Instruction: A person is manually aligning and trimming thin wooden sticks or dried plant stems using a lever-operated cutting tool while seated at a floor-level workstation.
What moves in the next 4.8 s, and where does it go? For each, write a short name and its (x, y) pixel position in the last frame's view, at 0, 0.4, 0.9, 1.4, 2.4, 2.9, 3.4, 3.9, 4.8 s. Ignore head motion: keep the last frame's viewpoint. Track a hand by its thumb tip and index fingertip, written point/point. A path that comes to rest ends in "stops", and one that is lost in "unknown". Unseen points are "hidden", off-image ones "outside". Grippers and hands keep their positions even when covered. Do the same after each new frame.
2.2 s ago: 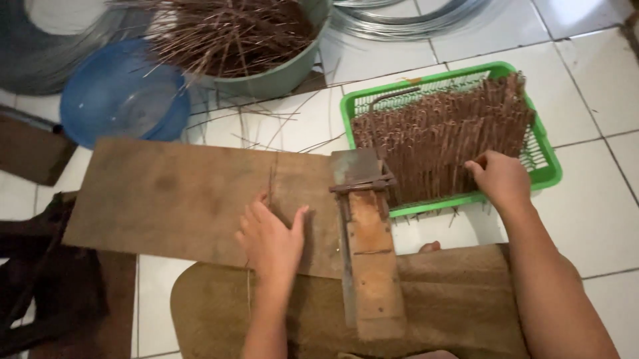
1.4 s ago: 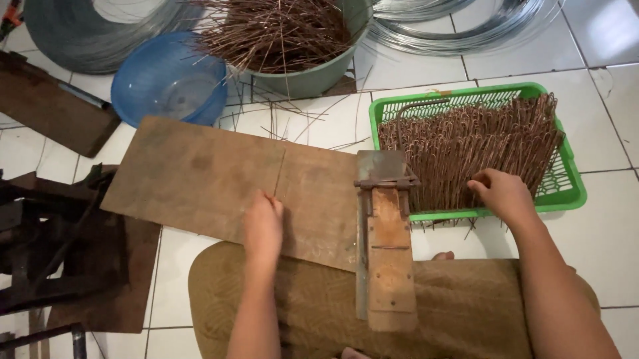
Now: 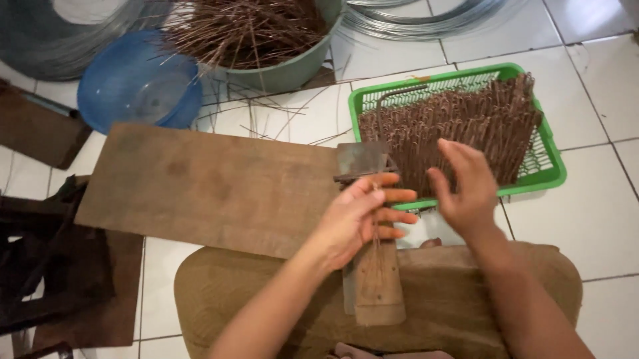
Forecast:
small bunch of thin copper-colored wires: (376, 214) (403, 237) (400, 182) (397, 172) (388, 176) (372, 85) (366, 111) (369, 158) (370, 160)
left hand: (381, 192)/(393, 179) (412, 226)/(433, 207) (403, 189)/(412, 177) (411, 170)/(441, 142) (392, 169)/(408, 161) (379, 75)/(388, 65) (372, 100)/(375, 94) (372, 146)/(374, 137) (375, 149)/(376, 140)
right hand: (429, 168)/(441, 145) (418, 198)/(405, 170) (425, 182)/(409, 181) (389, 201)/(380, 203) (383, 188)/(376, 192) (367, 133)/(365, 135) (358, 144)/(358, 147) (367, 122)/(365, 116) (364, 127)/(361, 122)

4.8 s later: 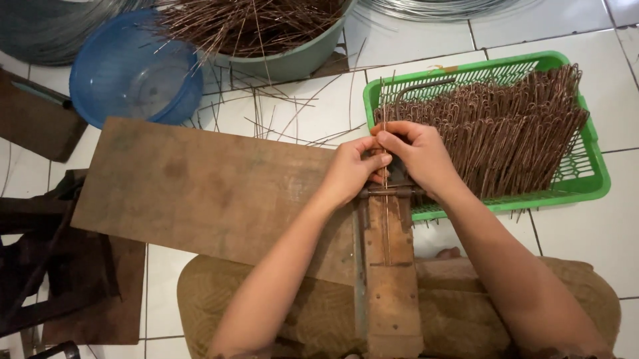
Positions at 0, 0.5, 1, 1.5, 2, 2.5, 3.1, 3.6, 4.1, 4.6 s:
small bunch of thin copper-colored wires: (385, 170) (388, 170) (386, 174) (387, 174) (387, 174) (387, 183) (390, 222) (390, 254) (392, 254) (393, 246)
metal lever handle of the bending tool: (418, 87) (418, 87) (418, 87) (418, 87) (418, 87) (423, 85) (484, 154) (451, 294) (485, 137) (425, 90)
left hand: (391, 156)/(392, 145) (389, 170)/(372, 147) (395, 229)/(340, 183) (392, 231)/(340, 189) (392, 230)/(342, 189) (391, 235)/(346, 194) (377, 226)/(341, 189) (390, 229)/(348, 190) (387, 231)/(346, 193) (391, 234)/(345, 196)
right hand: (380, 133)/(377, 127) (381, 137)/(378, 129) (381, 136)/(378, 126) (381, 148)/(382, 129) (385, 143)/(383, 132) (395, 107)/(408, 86) (522, 210)/(554, 224) outside (569, 189)/(575, 174) (402, 99)/(406, 87)

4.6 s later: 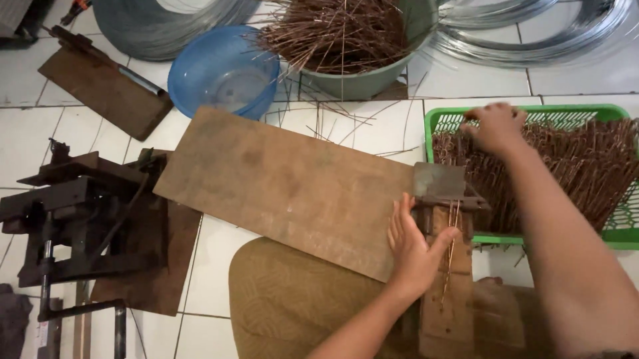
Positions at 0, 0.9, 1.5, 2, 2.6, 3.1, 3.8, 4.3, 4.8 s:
small bunch of thin copper-colored wires: (451, 244) (465, 243) (443, 185) (620, 175) hidden hidden hidden hidden hidden
large bundle of loose copper-colored wires: (327, 122) (327, 122) (327, 122) (327, 122) (327, 122) (327, 122) (327, 122) (316, 139) (301, 125)
left hand: (454, 229)/(405, 196) (473, 236)/(460, 198) (466, 232)/(427, 188) (462, 236)/(425, 189) (390, 166)/(374, 148) (358, 166)/(347, 164) (285, 125)/(251, 137) (333, 133)/(321, 130) (280, 121)/(274, 113)
right hand: (460, 123)/(464, 114) (468, 288)/(469, 270) (449, 212)/(449, 199) (591, 193)/(596, 192) (529, 197)/(534, 199) (498, 201)/(473, 196) (490, 178)/(482, 185) (495, 172)/(487, 173) (323, 129)/(336, 109)

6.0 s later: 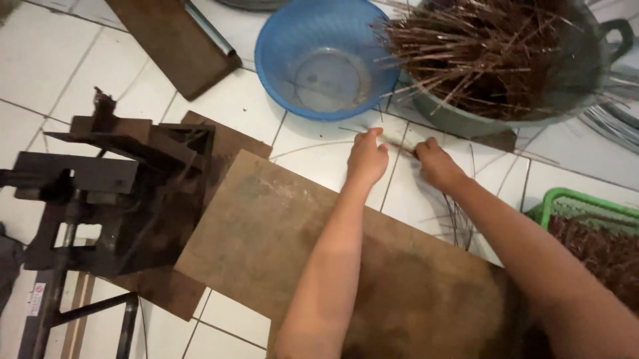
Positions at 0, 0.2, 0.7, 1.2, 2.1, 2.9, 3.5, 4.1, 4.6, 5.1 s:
large bundle of loose copper-colored wires: (424, 165) (419, 176) (427, 182) (422, 180) (421, 181) (484, 177) outside outside outside outside
left hand: (384, 145)/(379, 133) (385, 150)/(383, 138) (390, 154)/(388, 144) (392, 173)/(394, 159) (391, 181)/(406, 159) (336, 110)/(317, 99) (364, 117)/(377, 98) (509, 352)/(504, 330) outside/(510, 347) outside
right hand: (425, 168)/(421, 154) (419, 170)/(422, 162) (453, 177)/(443, 171) (406, 205)/(441, 160) (418, 192)/(422, 184) (459, 183)/(471, 187) (620, 79)/(600, 104) (568, 307)/(543, 319) outside outside

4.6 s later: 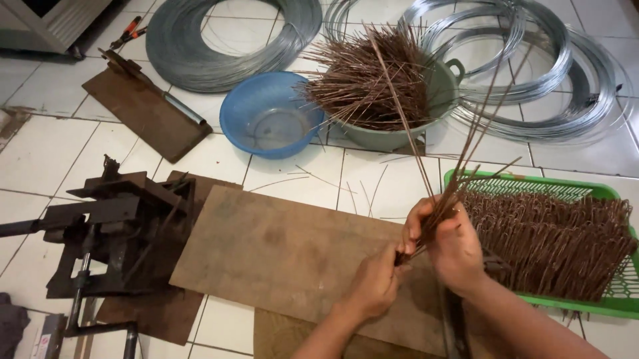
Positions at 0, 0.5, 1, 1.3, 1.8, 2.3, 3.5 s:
large bundle of loose copper-colored wires: (431, 221) (440, 263) (354, 230) (403, 224) (396, 234) (356, 260) (348, 265)
left hand: (394, 270)/(404, 256) (406, 301)/(392, 304) (355, 268)/(363, 271) (398, 259)/(396, 265) (394, 260)/(396, 245) (355, 271)/(343, 274) (420, 258)/(427, 252)
right hand: (448, 220)/(421, 217) (543, 126)/(514, 149) outside (441, 239)/(417, 216) (379, 250)/(385, 230) (465, 163)/(451, 164) (411, 164)/(419, 166)

